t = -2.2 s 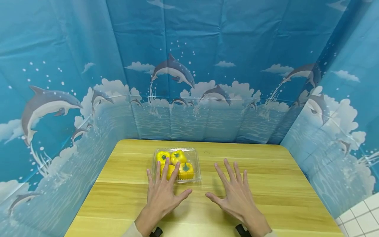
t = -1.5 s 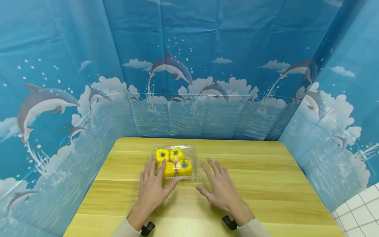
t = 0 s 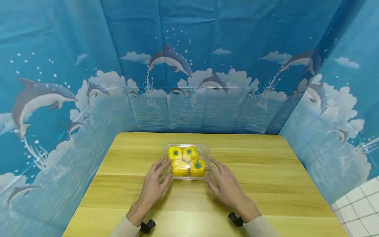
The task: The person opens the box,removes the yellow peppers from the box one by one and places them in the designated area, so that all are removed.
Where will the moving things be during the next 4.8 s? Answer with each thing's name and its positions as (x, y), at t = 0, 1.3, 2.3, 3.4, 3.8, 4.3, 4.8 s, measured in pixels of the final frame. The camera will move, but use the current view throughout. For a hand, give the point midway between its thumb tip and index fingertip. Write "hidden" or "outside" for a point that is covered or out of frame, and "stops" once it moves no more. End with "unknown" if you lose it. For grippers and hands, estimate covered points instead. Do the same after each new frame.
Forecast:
clear plastic clamshell box: (187, 162) (201, 169) (204, 172) stops
yellow bell pepper: (190, 154) (204, 161) (206, 162) stops
left hand: (176, 168) (183, 178) (185, 179) stops
right hand: (211, 175) (227, 179) (205, 182) (187, 187) stops

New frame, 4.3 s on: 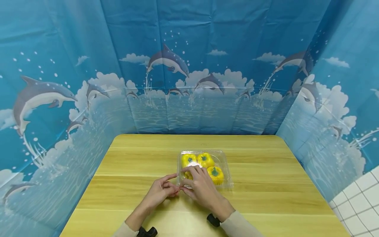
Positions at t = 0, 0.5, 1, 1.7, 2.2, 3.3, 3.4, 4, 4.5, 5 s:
right hand: (186, 188) (186, 188) (186, 187) (186, 185) (189, 187) (204, 183) (206, 183) (218, 180) (220, 180) (220, 177)

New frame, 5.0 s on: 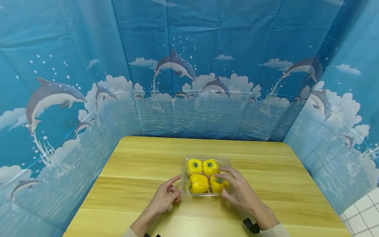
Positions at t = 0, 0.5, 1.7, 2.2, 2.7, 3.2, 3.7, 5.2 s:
left hand: (188, 183) (187, 182) (187, 183) (187, 183) (187, 183) (187, 183) (187, 184) (195, 177)
right hand: (225, 182) (224, 181) (233, 163) (238, 157) (236, 156) (236, 158) (234, 160) (231, 163)

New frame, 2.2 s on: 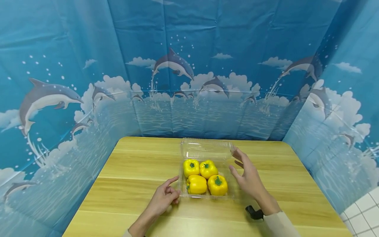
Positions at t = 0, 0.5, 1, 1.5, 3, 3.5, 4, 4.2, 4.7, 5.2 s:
left hand: (186, 183) (186, 183) (186, 184) (186, 185) (194, 178) unknown
right hand: (238, 157) (236, 156) (236, 158) (233, 160) (230, 163) (229, 164) (221, 165) (217, 166) (209, 168) (209, 170)

